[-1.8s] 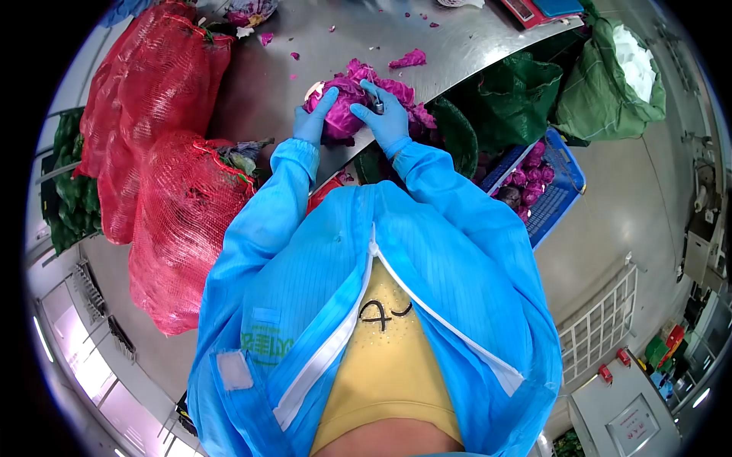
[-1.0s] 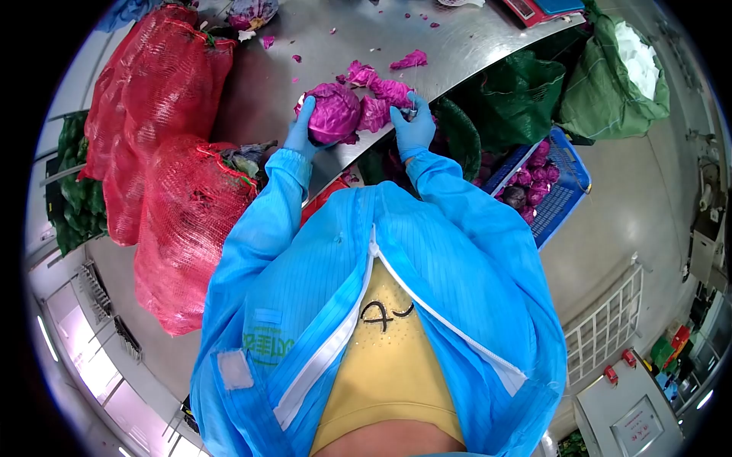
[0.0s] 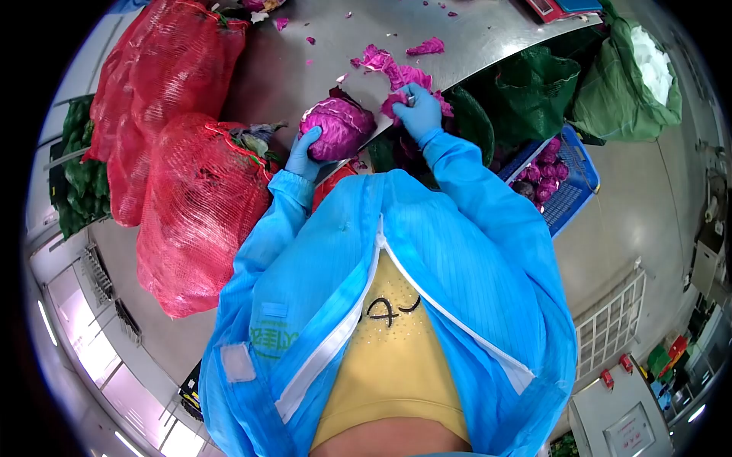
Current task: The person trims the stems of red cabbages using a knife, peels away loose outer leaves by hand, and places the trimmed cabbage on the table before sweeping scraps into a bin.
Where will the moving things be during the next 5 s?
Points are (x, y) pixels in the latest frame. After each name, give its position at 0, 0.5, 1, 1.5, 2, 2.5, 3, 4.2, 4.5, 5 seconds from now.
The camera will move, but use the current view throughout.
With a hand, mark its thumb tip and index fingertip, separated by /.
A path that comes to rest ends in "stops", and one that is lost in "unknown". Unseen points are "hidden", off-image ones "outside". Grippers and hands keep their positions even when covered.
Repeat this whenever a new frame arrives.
red cabbage: (337, 128) (347, 126) (351, 128) (358, 129) (349, 132) (342, 128) (349, 134) (355, 135) (360, 130) (349, 125)
curved knife: (406, 96) (371, 89) (377, 98) (373, 103) (423, 84) (371, 102) (373, 81) (388, 83) (396, 124) (416, 83)
left hand: (317, 128)/(320, 120) (348, 133)/(328, 109) (360, 142)/(332, 110) (373, 147)/(338, 107) (351, 145)/(327, 112) (336, 138)/(321, 110) (349, 151)/(328, 110) (360, 164)/(331, 111) (368, 158)/(334, 107) (359, 144)/(324, 106)
right hand: (391, 107)/(398, 96) (364, 123)/(376, 100) (373, 123)/(384, 110) (387, 133)/(394, 121) (413, 108)/(420, 93) (370, 128)/(378, 108) (398, 96)/(398, 84) (379, 119)/(379, 114) (385, 140)/(385, 126) (401, 105)/(400, 98)

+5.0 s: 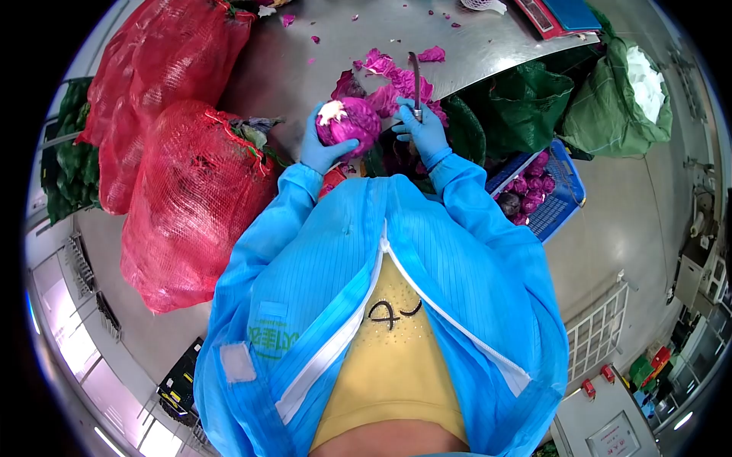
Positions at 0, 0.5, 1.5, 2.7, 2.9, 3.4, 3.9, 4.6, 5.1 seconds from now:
red cabbage: (348, 126) (319, 113) (336, 123) (337, 142) (346, 150) (354, 152) (356, 151) (354, 152) (346, 144)
curved knife: (416, 89) (418, 81) (336, 116) (383, 93) (360, 87) (382, 93) (369, 135) (371, 144) (394, 116)
left hand: (357, 144)/(324, 104) (295, 118)/(338, 100) (301, 126)/(338, 114) (306, 142)/(326, 124) (320, 155)/(338, 118) (329, 163)/(348, 127) (334, 161)/(347, 124) (332, 173)/(349, 126) (338, 175)/(335, 106)
right hand: (401, 109)/(399, 102) (401, 102)/(396, 92) (365, 125)/(370, 106) (368, 126)/(368, 109) (366, 125)/(372, 99) (390, 118)/(402, 114) (392, 152)/(407, 149) (394, 155)/(410, 152) (395, 136)/(397, 100)

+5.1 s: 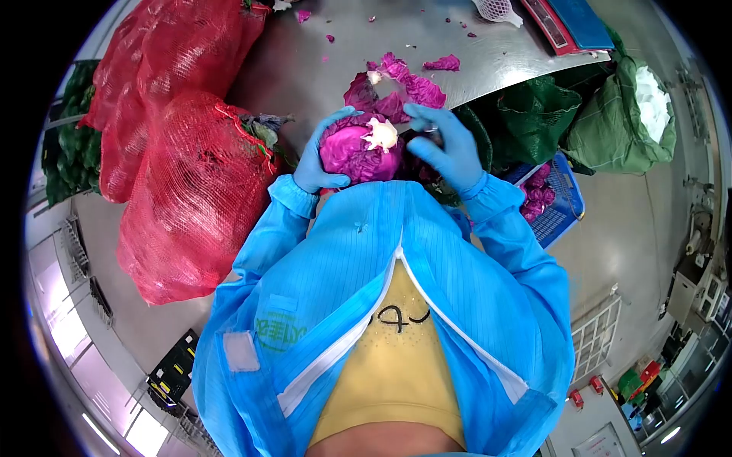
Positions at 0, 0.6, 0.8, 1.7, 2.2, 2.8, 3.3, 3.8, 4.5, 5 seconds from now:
red cabbage: (359, 150) (358, 147) (361, 148) (358, 132) (365, 124) stops
curved knife: (411, 126) (381, 105) (384, 109) (391, 87) (380, 97) (382, 94) (371, 87) (389, 91) (392, 95) (373, 98)
left hand: (350, 180)/(350, 110) (360, 184)/(350, 112) (362, 182)/(353, 113) (368, 169)/(340, 102) (372, 154)/(346, 101) stops
right hand: (411, 146)/(414, 110) (382, 161)/(380, 119) (388, 164)/(393, 128) (377, 124)/(393, 108) (379, 115)/(389, 109) (379, 105)/(388, 102) (380, 106)/(389, 105) (382, 103)/(393, 93) (373, 113)/(387, 115) (373, 116)/(388, 109)

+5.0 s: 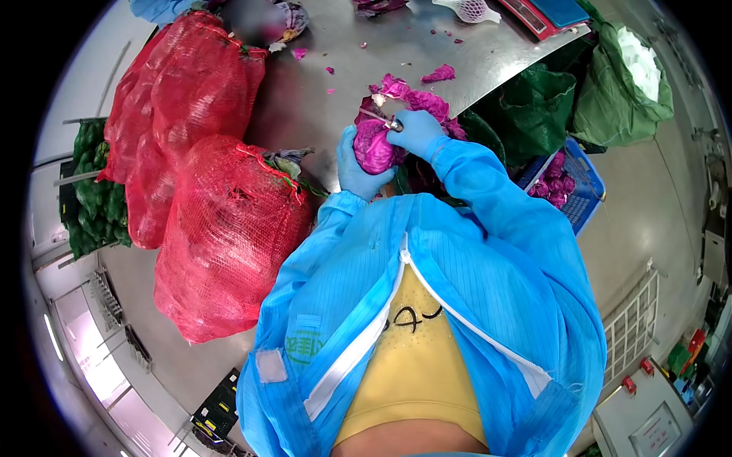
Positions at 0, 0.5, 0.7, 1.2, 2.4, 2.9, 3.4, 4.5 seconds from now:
red cabbage: (376, 146) (369, 145) (366, 144) (368, 160) (355, 154) (360, 163) (364, 140) (432, 8)
curved knife: (381, 119) (403, 122) (401, 119) (378, 123) (381, 80) (369, 95) (432, 61) (522, 165)
left hand: (393, 169)/(351, 129) (387, 166)/(342, 130) (383, 165)/(338, 130) (371, 173)/(350, 139) (346, 127)/(382, 117) (380, 155)/(388, 131) (354, 122)/(412, 132) (420, 123)/(386, 77)
right hand: (385, 136)/(397, 127) (389, 137)/(395, 123) (391, 133)/(390, 121) (387, 148)/(391, 132) (386, 123)/(381, 107) (372, 122)/(367, 113) (416, 88)/(416, 94) (501, 174)/(499, 173)

